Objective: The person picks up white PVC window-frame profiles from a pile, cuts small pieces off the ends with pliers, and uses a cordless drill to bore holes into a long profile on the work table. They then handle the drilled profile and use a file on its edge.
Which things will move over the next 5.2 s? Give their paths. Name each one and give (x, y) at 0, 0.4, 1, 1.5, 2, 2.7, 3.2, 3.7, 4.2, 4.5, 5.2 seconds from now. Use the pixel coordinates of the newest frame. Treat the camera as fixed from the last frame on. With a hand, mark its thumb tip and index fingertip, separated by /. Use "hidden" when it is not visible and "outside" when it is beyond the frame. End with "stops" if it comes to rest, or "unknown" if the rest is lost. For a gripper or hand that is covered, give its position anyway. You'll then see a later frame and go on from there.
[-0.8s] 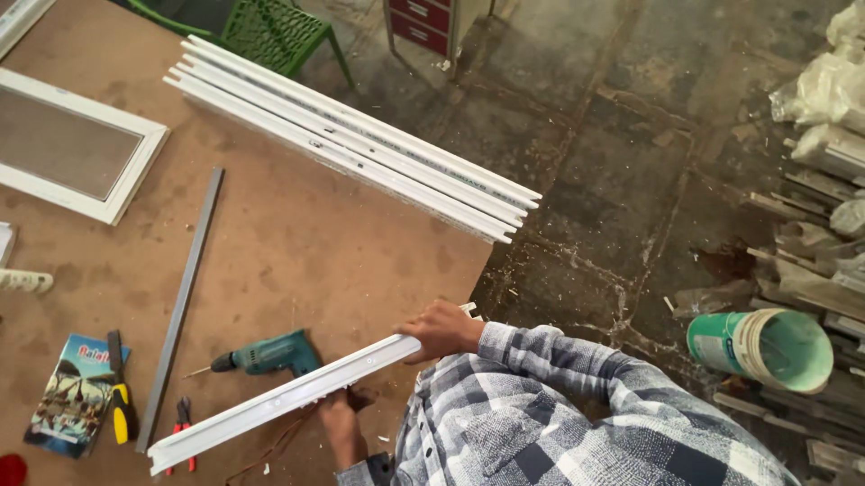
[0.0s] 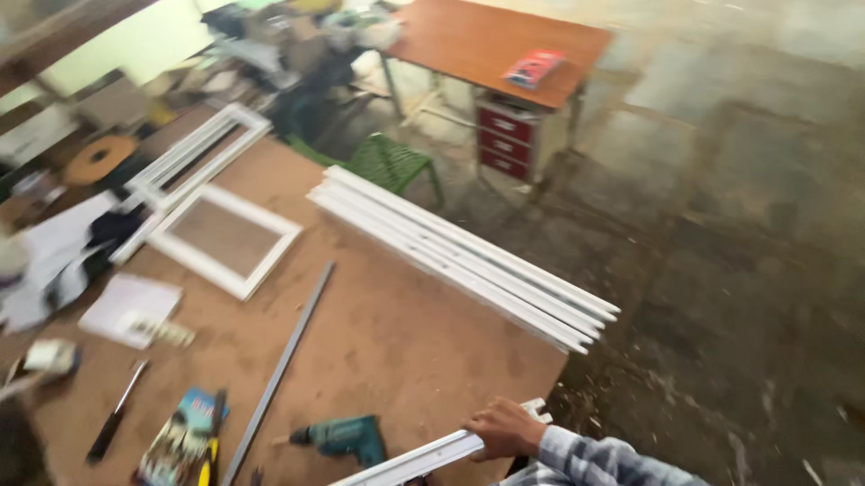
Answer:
white PVC window-frame profile: (419, 459) (383, 457) (338, 433) (356, 366) (336, 383) (336, 407) outside outside outside outside outside
file with yellow and black handle: (214, 443) (214, 443) (214, 443) (214, 443) (214, 443) (214, 443) (214, 443) (214, 443) (228, 437) (377, 463) (380, 461)
left hand: (413, 444)/(425, 450) (406, 458)/(421, 463) (380, 447)/(383, 457) (367, 432)/(361, 430) (385, 414)/(348, 416) (376, 429)/(372, 438) outside outside outside outside outside
right hand: (474, 461)/(467, 430) (463, 443)/(458, 412) (446, 441)/(444, 404) (436, 416)/(435, 416) (443, 435)/(437, 406) (442, 429)/(436, 398) (469, 476)/(469, 463) (226, 482)/(249, 482) (181, 465)/(187, 469) outside outside

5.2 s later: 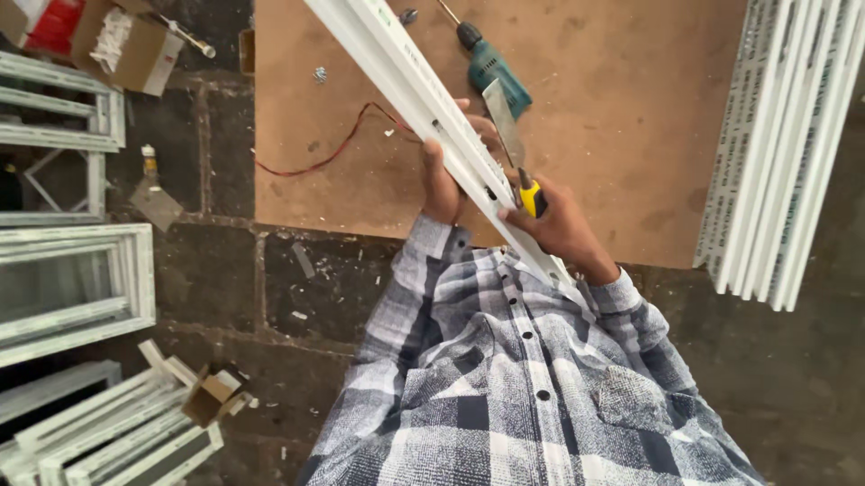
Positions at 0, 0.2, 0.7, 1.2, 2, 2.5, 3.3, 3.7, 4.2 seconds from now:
white PVC window-frame profile: (439, 124) (450, 125) (465, 114) (464, 130) (453, 128) (454, 118) (469, 104) stops
file with yellow and black handle: (515, 151) (600, 172) (537, 252) (541, 278) (529, 278) (535, 259) (541, 247) stops
left hand: (425, 140)/(460, 100) (408, 99)/(457, 80) (399, 43)/(464, 62) (397, 69)/(468, 97) (390, 89)/(468, 107) (407, 97)/(486, 104) (413, 71)/(499, 94) (413, 72)/(499, 92) (420, 85)/(503, 95)
right hand: (508, 213)/(514, 183) (566, 216)/(572, 202) (563, 314)/(562, 262) (557, 331)/(559, 285) (546, 328)/(549, 285) (552, 310)/(557, 266) (556, 295)/(562, 255) (554, 289)/(561, 248) (555, 289)/(561, 246)

